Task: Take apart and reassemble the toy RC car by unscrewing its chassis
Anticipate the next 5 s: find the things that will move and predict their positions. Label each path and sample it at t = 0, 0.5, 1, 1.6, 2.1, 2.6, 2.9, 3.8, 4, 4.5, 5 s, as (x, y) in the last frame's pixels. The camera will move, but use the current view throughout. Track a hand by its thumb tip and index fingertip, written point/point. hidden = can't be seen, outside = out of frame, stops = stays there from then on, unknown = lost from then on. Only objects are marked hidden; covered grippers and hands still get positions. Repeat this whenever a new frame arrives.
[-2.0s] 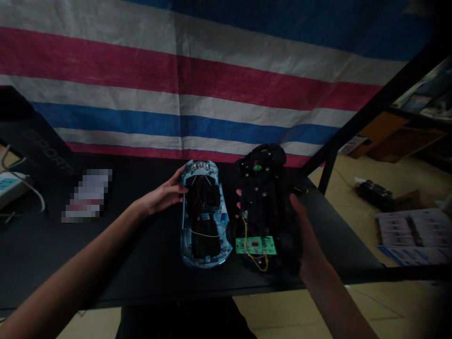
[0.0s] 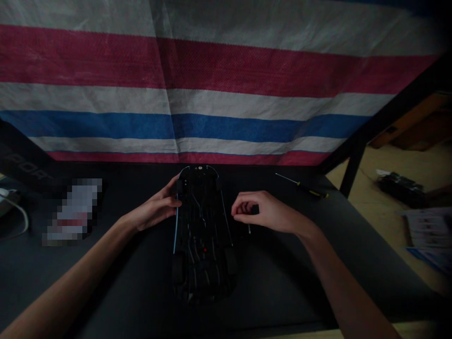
black-handled screwdriver: (248, 217) (248, 217) (248, 217) (248, 217) (248, 217) (248, 217) (243, 213) (240, 203) (239, 204) (237, 203) (243, 213)
right hand: (233, 219)/(232, 219) (246, 237)/(245, 238) (241, 225)/(241, 227) (223, 219)/(223, 216) (220, 216)/(225, 214) (238, 193)/(239, 189) (236, 204)/(234, 197) (246, 206)/(254, 196) (244, 208)/(252, 197) (242, 206)/(251, 197) (243, 210)/(236, 200)

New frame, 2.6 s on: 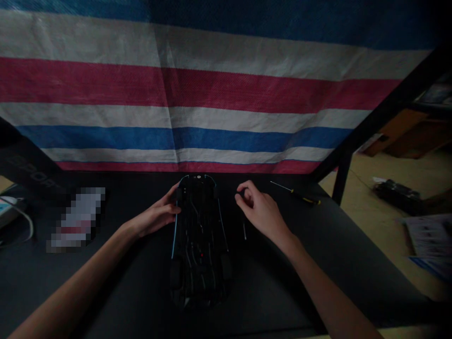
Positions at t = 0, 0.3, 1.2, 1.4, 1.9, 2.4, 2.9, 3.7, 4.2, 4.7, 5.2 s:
black-handled screwdriver: (243, 218) (239, 219) (232, 207) (231, 208) (230, 207) (235, 216) (233, 218) (227, 208) (225, 209) (232, 214) (231, 210)
right hand: (234, 200)/(235, 196) (232, 210)/(231, 203) (240, 211)/(246, 201) (239, 213)/(245, 202) (236, 211)/(243, 202) (237, 215)/(230, 205) (239, 216)/(231, 208) (228, 202)/(216, 195) (226, 201)/(220, 200) (234, 206)/(224, 203) (235, 205)/(225, 197)

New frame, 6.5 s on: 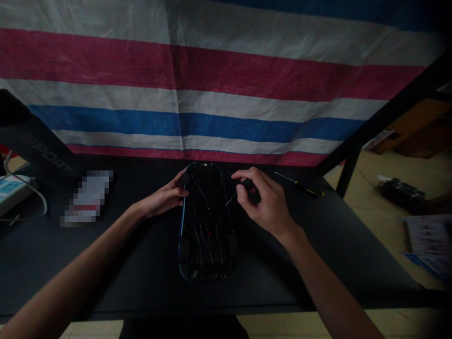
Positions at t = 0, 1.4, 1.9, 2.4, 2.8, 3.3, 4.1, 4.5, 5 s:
black-handled screwdriver: (242, 191) (240, 195) (240, 192) (236, 192) (250, 181) (273, 212) (258, 207) (197, 202) (195, 193)
right hand: (239, 187)/(232, 182) (237, 191)/(230, 185) (240, 189)/(234, 179) (234, 195)/(228, 194) (251, 174)/(254, 175) (265, 212)/(263, 210) (241, 207)/(239, 210) (180, 208)/(179, 209) (182, 198)/(179, 199)

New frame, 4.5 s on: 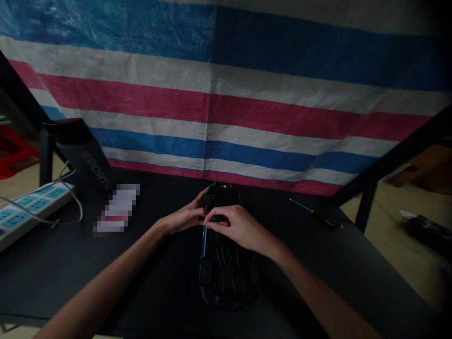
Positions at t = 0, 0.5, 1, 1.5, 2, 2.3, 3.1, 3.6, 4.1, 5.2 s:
black-handled screwdriver: (221, 220) (222, 212) (217, 203) (216, 204) (216, 202) (215, 206) (219, 209) (220, 215) (219, 213) (218, 210)
right hand: (205, 225)/(203, 226) (210, 215)/(206, 216) (207, 208)/(206, 211) (206, 209)/(205, 213) (206, 206)/(205, 211) (205, 212)/(202, 209) (212, 211)/(207, 205) (204, 215)/(202, 213) (207, 214)/(201, 209) (211, 212)/(202, 206)

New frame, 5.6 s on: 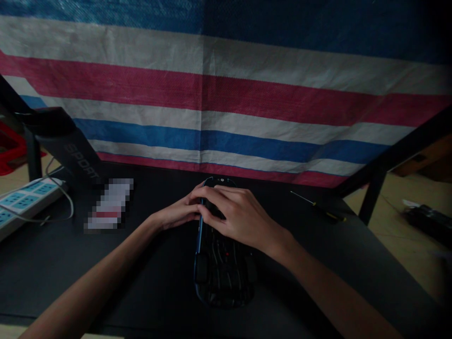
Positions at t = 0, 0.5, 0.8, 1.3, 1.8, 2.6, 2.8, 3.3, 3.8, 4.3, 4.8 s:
black-handled screwdriver: (212, 207) (212, 209) (213, 205) (226, 194) hidden hidden hidden hidden hidden hidden hidden
left hand: (206, 211)/(210, 187) (206, 211)/(206, 183) (207, 210)/(210, 186) (207, 209)/(211, 183) (206, 205)/(209, 181) (196, 199)/(204, 197) (197, 199)/(203, 198) (198, 199)/(204, 198) stops
right hand: (202, 209)/(191, 201) (201, 210)/(194, 205) (205, 207)/(197, 198) (224, 182)/(226, 188) (244, 215)/(245, 213) (252, 203)/(246, 202) stops

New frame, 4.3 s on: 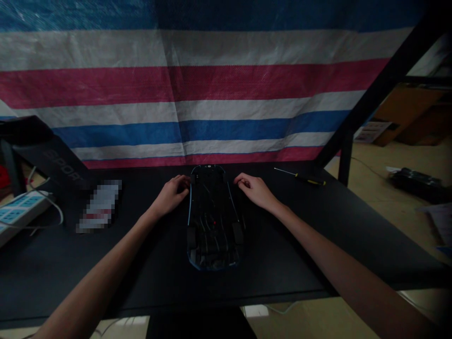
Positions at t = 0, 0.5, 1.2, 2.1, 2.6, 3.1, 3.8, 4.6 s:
left hand: (188, 190)/(193, 186) (188, 191)/(193, 185) (188, 191)/(193, 185) (189, 191)/(194, 185) (189, 190)/(194, 185) (189, 176)/(191, 169) (202, 187)/(197, 170) (202, 186)/(197, 170)
right hand: (239, 185)/(234, 186) (238, 185)/(234, 187) (239, 185)/(234, 186) (239, 185)/(235, 185) (239, 184)/(235, 185) (237, 188)/(237, 188) (253, 172)/(252, 166) (240, 178)/(232, 168)

